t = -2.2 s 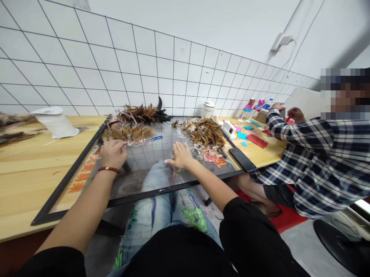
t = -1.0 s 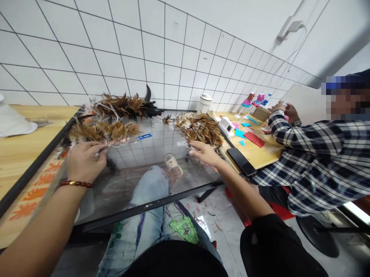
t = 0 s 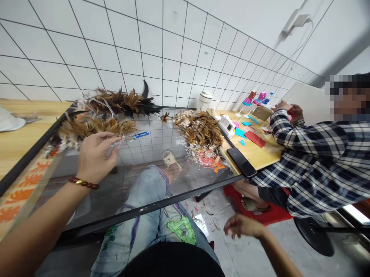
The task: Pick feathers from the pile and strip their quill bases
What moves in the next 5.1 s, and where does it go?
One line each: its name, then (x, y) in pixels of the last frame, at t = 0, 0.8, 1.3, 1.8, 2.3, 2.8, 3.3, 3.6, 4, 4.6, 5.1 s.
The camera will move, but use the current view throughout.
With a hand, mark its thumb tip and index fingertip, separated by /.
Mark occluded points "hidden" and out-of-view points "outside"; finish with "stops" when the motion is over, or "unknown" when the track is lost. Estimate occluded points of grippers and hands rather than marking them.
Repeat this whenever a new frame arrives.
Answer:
small bunch of brown and black feathers: hidden hidden hidden hidden hidden hidden hidden (161, 141) (164, 136) (139, 130) (148, 132)
loose clump of brown feathers: hidden hidden (203, 116) (208, 116) (172, 134) (165, 142) stops
left hand: (121, 147)/(123, 139) (163, 145)/(164, 139) (164, 146)/(165, 141) (164, 146)/(165, 141) (159, 144)/(158, 136) (159, 143)/(158, 137) (157, 141)/(156, 137) (158, 141)/(158, 137) (159, 142)/(161, 136) (149, 135)/(149, 138) (158, 136)/(157, 139)

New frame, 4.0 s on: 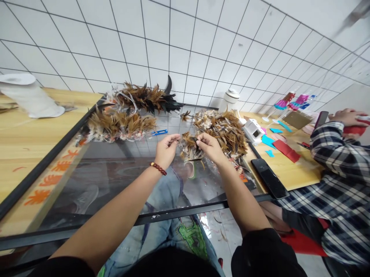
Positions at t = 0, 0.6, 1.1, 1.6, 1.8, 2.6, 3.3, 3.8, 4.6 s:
small bunch of brown and black feathers: (184, 136) (159, 127) (168, 130) (166, 130) (166, 130) (185, 140) (179, 130) (184, 139) (187, 140)
left hand: (178, 143)/(181, 136) (169, 134)/(168, 137) (178, 136)/(176, 139) (174, 136)/(173, 138) (175, 135)/(173, 138) (192, 148)/(189, 152) (182, 139)/(181, 144) (186, 144)/(185, 147) (188, 145)/(185, 148)
right hand: (196, 142)/(197, 144) (195, 142)/(193, 142) (190, 145)/(186, 146) (180, 159)/(176, 150) (180, 152)/(179, 153) (190, 138)/(189, 140) (193, 159)/(193, 159) (194, 151)/(191, 153) (191, 145)/(191, 142)

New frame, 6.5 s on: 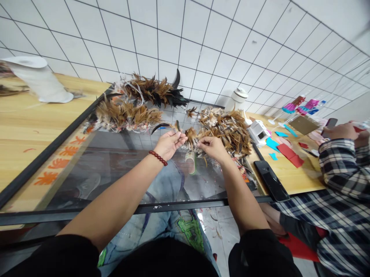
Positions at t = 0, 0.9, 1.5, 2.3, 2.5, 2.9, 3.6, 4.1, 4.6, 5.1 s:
small bunch of brown and black feathers: (173, 128) (189, 135) (192, 138) (175, 125) (175, 126) (177, 126) (192, 136) (183, 127) (184, 128) (191, 133)
left hand: (181, 133)/(181, 133) (195, 142)/(194, 146) (197, 146)/(198, 150) (185, 134)/(186, 135) (186, 132)/(186, 135) (186, 134)/(186, 136) (195, 145)/(195, 147) (186, 136)/(188, 138) (188, 137)/(189, 139) (194, 141)/(192, 143)
right hand: (198, 145)/(198, 146) (192, 140)/(194, 141) (194, 140)/(196, 145) (197, 144)/(199, 145) (199, 141)/(201, 144) (203, 135)/(206, 137) (197, 138)/(199, 139) (198, 142)/(199, 145) (200, 135)/(203, 138) (192, 140)/(194, 143)

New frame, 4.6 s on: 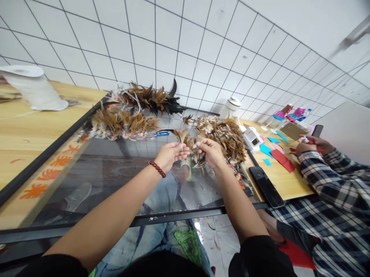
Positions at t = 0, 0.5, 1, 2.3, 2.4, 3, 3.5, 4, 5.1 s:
small bunch of brown and black feathers: (181, 136) (187, 141) (185, 140) (184, 140) (183, 140) (178, 137) (187, 145) (181, 139) (190, 143)
left hand: (185, 145)/(186, 146) (191, 148)/(189, 151) (193, 151)/(191, 157) (191, 149)/(191, 152) (190, 149)/(190, 150) (185, 145)/(186, 147) (194, 152)/(191, 158) (186, 147)/(186, 151) (193, 149)/(190, 155)
right hand: (197, 142)/(199, 145) (188, 148)/(191, 150) (189, 148)/(188, 151) (188, 152)/(189, 143) (186, 155)/(188, 137) (204, 164)/(200, 163) (195, 152)/(194, 155) (210, 142)/(207, 145) (193, 147)/(193, 152)

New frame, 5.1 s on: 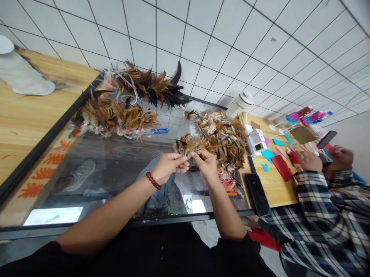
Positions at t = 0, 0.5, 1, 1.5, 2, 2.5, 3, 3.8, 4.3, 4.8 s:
small bunch of brown and black feathers: (188, 148) (185, 145) (188, 149) (180, 143) (185, 149) (173, 139) (182, 145) (178, 140) (174, 139) (187, 149)
left hand: (191, 157)/(188, 161) (187, 155)/(187, 157) (192, 160)/(189, 165) (183, 151)/(185, 152) (190, 160)/(187, 166) (179, 147)/(180, 149) (188, 154)/(187, 157) (185, 150)/(184, 153) (182, 148)/(181, 150) (192, 160)/(190, 165)
right hand: (192, 154)/(191, 157) (194, 152)/(195, 155) (191, 155)/(192, 157) (190, 167)/(186, 167) (192, 159)/(189, 150) (194, 160)/(197, 162) (193, 157)/(192, 159) (206, 152)/(206, 153) (203, 155)/(204, 158) (194, 157)/(194, 159)

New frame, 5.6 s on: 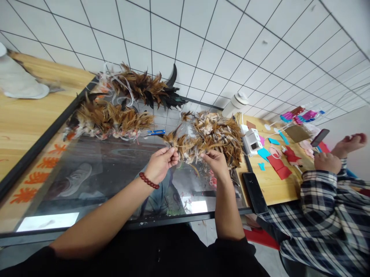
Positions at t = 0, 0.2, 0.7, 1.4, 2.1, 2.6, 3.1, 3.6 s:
small bunch of brown and black feathers: (172, 140) (175, 142) (175, 143) (177, 143) (182, 147) (187, 150) (186, 151) (178, 143)
left hand: (177, 149)/(177, 150) (179, 150)/(178, 152) (179, 152)/(180, 153) (182, 152)/(181, 155) (184, 157)/(184, 160) (189, 162)/(187, 167) (194, 167)/(190, 171) (183, 152)/(182, 157)
right hand: (200, 154)/(206, 160) (203, 153)/(206, 161) (196, 155)/(196, 153) (200, 156)/(198, 156) (190, 162)/(183, 161) (197, 154)/(196, 153) (186, 160)/(188, 164) (195, 157)/(194, 154)

